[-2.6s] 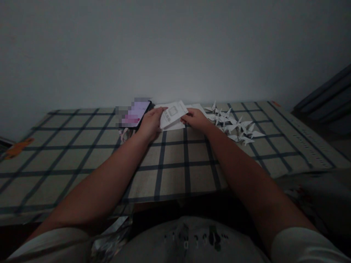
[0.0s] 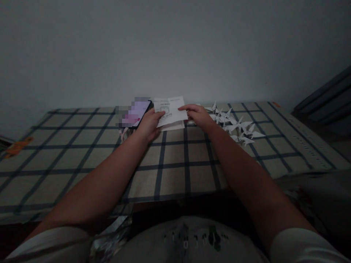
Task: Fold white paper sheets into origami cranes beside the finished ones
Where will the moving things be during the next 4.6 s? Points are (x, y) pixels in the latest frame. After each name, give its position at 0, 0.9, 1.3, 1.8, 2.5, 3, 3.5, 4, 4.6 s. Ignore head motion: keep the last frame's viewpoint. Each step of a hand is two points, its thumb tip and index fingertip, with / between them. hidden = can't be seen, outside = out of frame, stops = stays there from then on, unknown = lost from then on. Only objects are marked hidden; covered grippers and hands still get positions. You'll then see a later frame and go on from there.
white printed origami paper square: (170, 111) (177, 109) (176, 109) (174, 110) (174, 112) (178, 117) (178, 119) (176, 116) (176, 121)
left hand: (168, 113)/(168, 107) (172, 111)/(173, 107) (179, 119)/(172, 109) (175, 115)/(172, 110) (176, 118)/(174, 113) (175, 116)/(174, 115) (178, 119)/(174, 120) (175, 115)/(171, 117) (178, 119)/(176, 121)
right hand: (187, 114)/(178, 110) (181, 109)/(184, 115) (181, 110)/(184, 116) (180, 109)/(181, 104) (181, 109)/(184, 114) (181, 112)/(184, 114) (180, 113)/(182, 114) (178, 116)/(182, 121) (178, 110)/(182, 117)

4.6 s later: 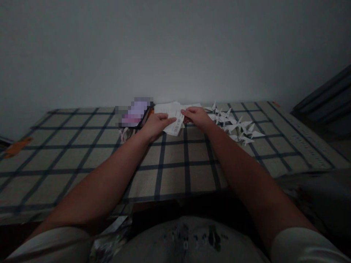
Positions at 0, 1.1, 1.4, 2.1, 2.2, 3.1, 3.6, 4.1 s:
white printed origami paper square: (175, 121) (177, 122) (176, 122) (175, 121) (174, 120) (168, 115) (166, 112) (172, 115)
right hand: (178, 110)/(182, 117) (178, 112)/(183, 116) (179, 107)/(182, 116) (178, 105)/(180, 116) (177, 106)/(180, 116) (172, 122)/(176, 127) (173, 117)/(177, 121) (180, 111)/(180, 113)

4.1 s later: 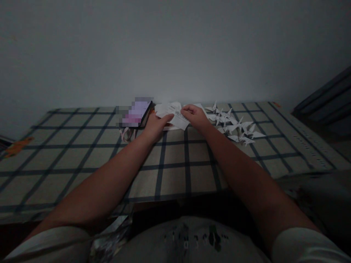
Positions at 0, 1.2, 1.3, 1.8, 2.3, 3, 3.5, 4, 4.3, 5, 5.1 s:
white printed origami paper square: (173, 115) (175, 121) (176, 120) (177, 119) (175, 122) (177, 116) (180, 107) (176, 109) (175, 114) stops
left hand: (173, 114)/(172, 111) (174, 120)/(173, 121) (173, 119)/(173, 121) (171, 117)/(171, 119) (173, 119)/(174, 120) (166, 114)/(168, 114) (177, 119)/(177, 117) (177, 116)/(177, 117) (174, 117)/(174, 121) (175, 121)/(176, 121) (173, 121)/(175, 120)
right hand: (180, 111)/(181, 113) (179, 119)/(178, 120) (180, 118)/(179, 118) (186, 112)/(184, 110) (178, 119)/(179, 121) (187, 109)/(188, 110) (188, 104)/(188, 104) (185, 109)/(182, 107) (183, 111)/(179, 109) (176, 119)/(175, 117) (179, 116)/(179, 119)

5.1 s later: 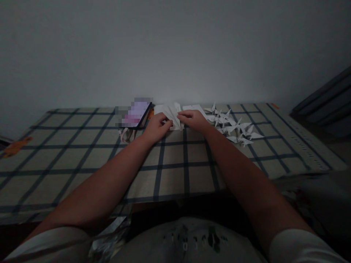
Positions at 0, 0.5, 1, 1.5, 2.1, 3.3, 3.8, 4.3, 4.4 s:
white printed origami paper square: (173, 115) (175, 109) (177, 109) (178, 111) (177, 111) (177, 116) (179, 118) (177, 114) (178, 113)
left hand: (172, 122)/(175, 121) (160, 111)/(158, 109) (163, 112)/(167, 107) (165, 113)/(166, 112) (170, 114)/(169, 113) (170, 123)/(175, 114) (170, 122)/(175, 118) (167, 121)/(171, 117) (167, 120)/(171, 116)
right hand: (178, 117)/(178, 120) (187, 107)/(188, 100) (190, 112)/(185, 106) (190, 111)/(187, 110) (186, 112)/(187, 113) (183, 117)/(186, 115) (185, 118)/(184, 98) (185, 117)/(188, 117) (185, 118)/(187, 116)

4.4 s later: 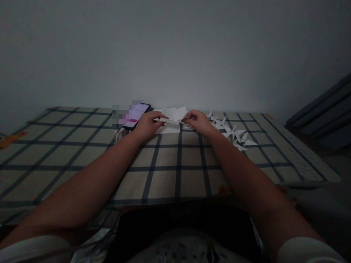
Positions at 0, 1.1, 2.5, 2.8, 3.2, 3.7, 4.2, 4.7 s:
right hand: (182, 121)/(184, 120) (179, 122)/(179, 106) (176, 122)/(177, 122) (177, 122)/(176, 118) (176, 122)/(179, 122) (176, 122)/(177, 118) (176, 124)/(178, 119) (176, 121)/(176, 121)

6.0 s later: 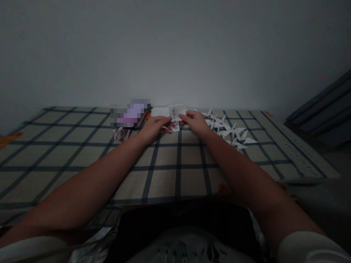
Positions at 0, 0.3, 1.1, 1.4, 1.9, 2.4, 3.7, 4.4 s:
white printed origami paper square: (177, 114) (177, 114) (174, 122) (174, 123) (173, 124) (174, 124) (172, 124) (175, 121)
left hand: (174, 119)/(174, 124) (176, 121)/(174, 125) (170, 120)/(170, 119) (172, 120)/(172, 116) (172, 120)/(172, 119) (173, 120)/(172, 120) (170, 118)/(169, 114) (175, 120)/(172, 121)
right hand: (177, 115)/(183, 121) (178, 115)/(184, 120) (175, 120)/(177, 114) (176, 119)/(176, 119) (176, 120)/(176, 120) (176, 121)/(176, 121) (174, 120)/(174, 120) (174, 123)/(177, 126)

